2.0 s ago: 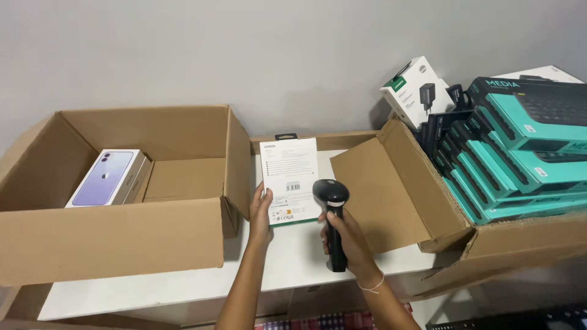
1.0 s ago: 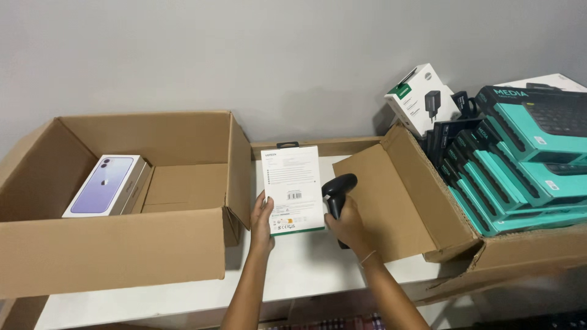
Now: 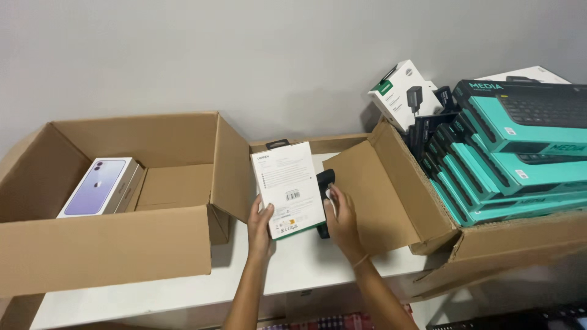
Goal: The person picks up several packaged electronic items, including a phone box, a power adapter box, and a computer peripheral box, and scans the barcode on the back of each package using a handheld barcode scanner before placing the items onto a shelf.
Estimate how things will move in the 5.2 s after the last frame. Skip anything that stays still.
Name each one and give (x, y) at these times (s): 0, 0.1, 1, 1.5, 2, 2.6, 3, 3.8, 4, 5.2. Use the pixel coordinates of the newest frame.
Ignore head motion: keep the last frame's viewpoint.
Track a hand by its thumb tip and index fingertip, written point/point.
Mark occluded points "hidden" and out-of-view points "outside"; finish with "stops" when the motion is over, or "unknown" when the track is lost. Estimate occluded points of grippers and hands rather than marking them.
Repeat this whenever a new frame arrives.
white and green Ethernet adapter box: (288, 190) (296, 192) (477, 327) outside outside outside outside outside outside outside
left hand: (272, 204)/(266, 192) (284, 210)/(272, 195) outside/(451, 305) outside outside outside outside outside outside unknown
right hand: (324, 203)/(330, 189) (320, 207)/(334, 189) outside/(427, 311) outside outside outside outside outside outside outside

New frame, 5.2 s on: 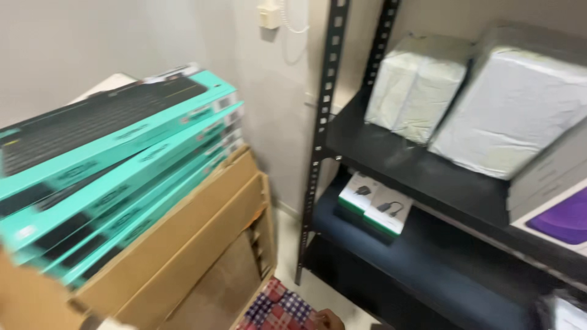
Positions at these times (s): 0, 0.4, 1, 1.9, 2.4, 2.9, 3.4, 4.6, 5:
right hand: (321, 316)/(318, 313) outside outside outside/(2, 145) outside outside outside outside outside

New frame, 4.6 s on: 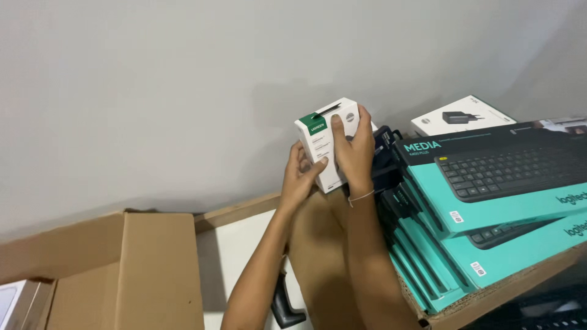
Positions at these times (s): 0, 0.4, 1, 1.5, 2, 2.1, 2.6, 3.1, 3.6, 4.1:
black handheld barcode scanner: (282, 298) (282, 298) (282, 298) (282, 298) (282, 298) (282, 298) (282, 298) (282, 281) (304, 273) (318, 310)
white and green 30W charger box: (332, 144) (267, 239) (235, 309) (228, 327) outside outside (243, 328) outside (235, 326) (251, 302)
left hand: (325, 162)/(309, 140) (247, 224)/(259, 219) (242, 289)/(275, 284) (236, 303)/(273, 301) (236, 314)/(271, 306) (230, 312)/(266, 311) outside/(223, 329) outside outside/(213, 320) (246, 309)/(227, 288)
right hand: (334, 116)/(360, 102) (281, 193)/(285, 184) (240, 262)/(245, 247) (230, 285)/(236, 265) (233, 278)/(228, 280) (250, 269)/(241, 279) (284, 267)/(274, 272) (280, 280)/(289, 259) (288, 288)/(308, 243) (305, 321)/(301, 270)

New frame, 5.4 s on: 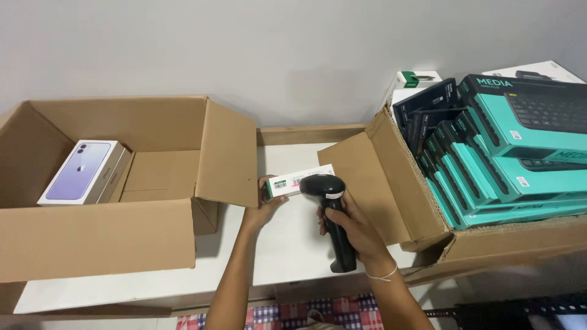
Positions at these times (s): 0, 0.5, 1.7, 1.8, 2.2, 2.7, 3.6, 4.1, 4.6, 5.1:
black handheld barcode scanner: (334, 216) (337, 215) (311, 192) (310, 191) (310, 193) (311, 188) stops
white and green 30W charger box: (297, 182) (297, 183) (276, 182) (279, 182) (285, 181) (314, 186) (313, 242) (399, 301) outside outside
left hand: (286, 198)/(278, 178) (287, 199)/(279, 178) (268, 210)/(256, 195) (270, 210)/(260, 197) (278, 209)/(271, 198) (304, 227)/(306, 208) (299, 255)/(294, 235) (356, 291)/(358, 268) outside outside
right hand: (328, 210)/(329, 179) (330, 210)/(336, 176) (300, 196)/(317, 166) (298, 194)/(312, 165) (308, 191)/(317, 170) (322, 196)/(337, 169) (330, 242)/(337, 217) (415, 304)/(419, 274) outside outside

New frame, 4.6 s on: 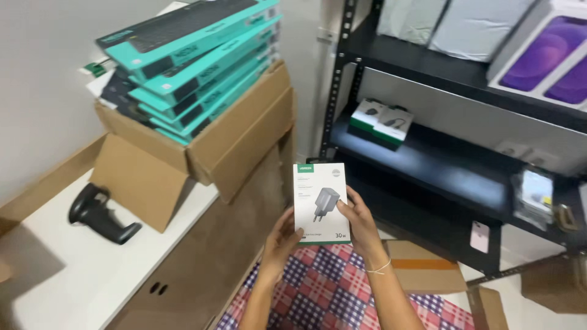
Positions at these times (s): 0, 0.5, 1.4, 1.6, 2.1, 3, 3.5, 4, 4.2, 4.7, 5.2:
white and green 30W charger box: (322, 204) (452, 195) (428, 139) (428, 139) (432, 131) (428, 126) (428, 128) (428, 128) (428, 128) hidden hidden
left hand: (301, 230)/(294, 208) (415, 220)/(406, 200) (405, 157)/(404, 149) (409, 155)/(406, 148) (418, 144)/(414, 136) (405, 156)/(406, 145) (392, 204)/(390, 202) (382, 189)/(380, 183) (357, 196)/(353, 189) (225, 263)/(220, 254) (142, 230)/(141, 222)
right hand: (339, 202)/(340, 186) (447, 212)/(455, 195) (431, 154)/(434, 149) (431, 151)/(436, 148) (438, 137)/(443, 139) (424, 141)/(438, 138) (416, 189)/(415, 187) (389, 183)/(385, 181) (360, 188)/(356, 183) (236, 234)/(229, 230) (153, 195)/(148, 190)

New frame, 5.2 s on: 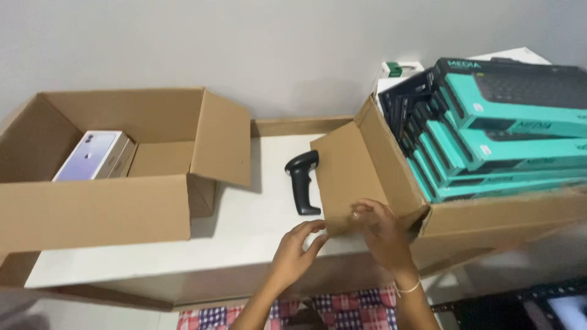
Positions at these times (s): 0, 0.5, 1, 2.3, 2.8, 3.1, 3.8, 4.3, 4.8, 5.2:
white and green accessory box with black hang tab: (400, 72) (400, 72) (400, 72) (400, 72) (400, 72) (400, 72) (420, 71) (413, 72) (414, 43) (406, 50)
left hand: (324, 235)/(327, 224) (366, 156)/(391, 142) (373, 149)/(395, 145) (372, 148)/(386, 145) (381, 145)/(392, 141) (395, 80)/(399, 79) (409, 77)/(408, 70) (403, 78)/(401, 58) (398, 50)/(395, 23) (381, 61)/(382, 33)
right hand: (357, 217)/(354, 206) (388, 186)/(402, 165) (411, 163)/(402, 159) (403, 186)/(391, 165) (401, 182)/(390, 149) (401, 174)/(399, 168) (405, 176)/(397, 164) (380, 196)/(387, 162) (376, 172)/(391, 163) (384, 127)/(424, 95)

